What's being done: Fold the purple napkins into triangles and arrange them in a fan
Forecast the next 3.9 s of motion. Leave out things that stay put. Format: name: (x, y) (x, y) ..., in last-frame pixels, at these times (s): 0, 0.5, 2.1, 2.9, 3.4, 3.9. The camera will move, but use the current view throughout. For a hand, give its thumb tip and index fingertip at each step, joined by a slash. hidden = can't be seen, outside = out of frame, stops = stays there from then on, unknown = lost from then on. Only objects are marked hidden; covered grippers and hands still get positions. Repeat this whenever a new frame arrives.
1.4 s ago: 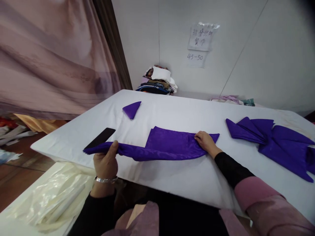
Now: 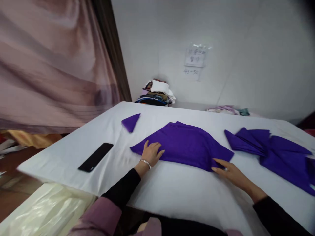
purple cloth napkin: (182, 146) (183, 144) (182, 167) (175, 156) stops
left hand: (163, 150)/(162, 146) (168, 150)/(166, 144) (185, 215)/(186, 204) (146, 158)/(145, 163) (141, 152)/(141, 157) (134, 155)/(134, 158)
right hand: (214, 168)/(211, 161) (210, 163)/(208, 165) (215, 188)/(211, 190) (185, 135)/(187, 137) (183, 130)/(183, 132) (182, 129)/(183, 131)

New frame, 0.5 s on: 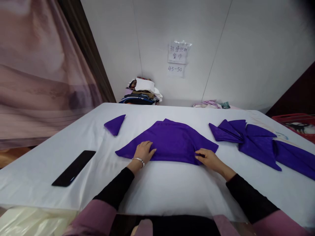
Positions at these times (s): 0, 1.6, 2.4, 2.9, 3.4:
purple cloth napkin: (170, 142) (168, 165) (164, 154) stops
left hand: (155, 149)/(154, 144) (172, 212)/(174, 201) (133, 161)/(132, 167) (128, 156)/(127, 161) (120, 160)/(120, 163)
right hand: (196, 157)/(195, 158) (200, 180)/(196, 182) (173, 133)/(174, 134) (170, 127)/(171, 130) (169, 127)/(171, 129)

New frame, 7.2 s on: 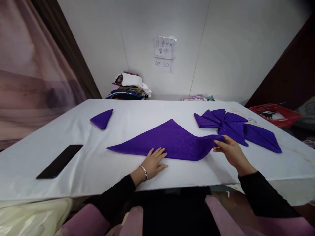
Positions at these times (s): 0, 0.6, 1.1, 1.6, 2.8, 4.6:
purple cloth napkin: (170, 141) (154, 133) (149, 143) (150, 141) (149, 141) hidden
left hand: (166, 166)/(167, 154) (155, 144)/(156, 145) (130, 147)/(129, 150) (115, 148)/(114, 148) (107, 154)/(113, 151) (156, 147)/(153, 134)
right hand: (214, 141)/(216, 140) (149, 143)/(148, 146) (164, 150)/(162, 146) (162, 159)/(160, 153) (164, 160)/(159, 156) unknown

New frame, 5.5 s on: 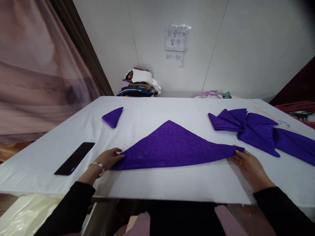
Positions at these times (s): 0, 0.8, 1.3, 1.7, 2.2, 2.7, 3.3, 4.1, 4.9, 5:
purple cloth napkin: (171, 147) (168, 137) (168, 129) (168, 129) (168, 129) (168, 129) (168, 129) (170, 131) stops
left hand: (125, 154)/(123, 152) (155, 124)/(154, 124) (171, 143)/(169, 134) (170, 142)/(168, 133) (170, 142)/(169, 133) (172, 143)/(170, 133) (155, 146)/(150, 136) (109, 148)/(111, 150) (117, 154)/(115, 154) (117, 154)/(115, 155)
right hand: (235, 151)/(234, 146) (188, 126)/(186, 126) (176, 140)/(175, 131) (206, 137)/(205, 130) (205, 139)/(206, 131) (170, 150)/(169, 139) (172, 150)/(170, 140) stops

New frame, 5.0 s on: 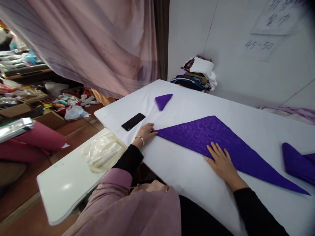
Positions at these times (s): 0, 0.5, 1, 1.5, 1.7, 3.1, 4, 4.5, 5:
left hand: (157, 132)/(155, 132) (156, 130)/(152, 133) (165, 129)/(165, 126) (194, 146)/(194, 135) (194, 146)/(194, 135) (213, 135)/(209, 126) unknown

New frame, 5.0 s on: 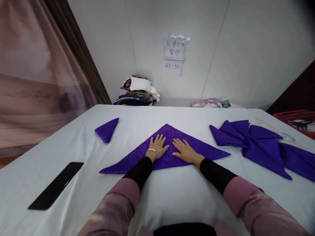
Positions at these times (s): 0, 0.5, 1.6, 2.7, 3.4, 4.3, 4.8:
left hand: (169, 145)/(166, 137) (168, 145)/(166, 138) (164, 126)/(164, 126) (163, 128)/(162, 128) (167, 131)/(168, 128) stops
right hand: (173, 151)/(173, 141) (207, 148)/(208, 141) (204, 150)/(201, 145) (204, 150)/(202, 145) (179, 148)/(177, 140) (170, 185)/(160, 166) (181, 172)/(176, 156)

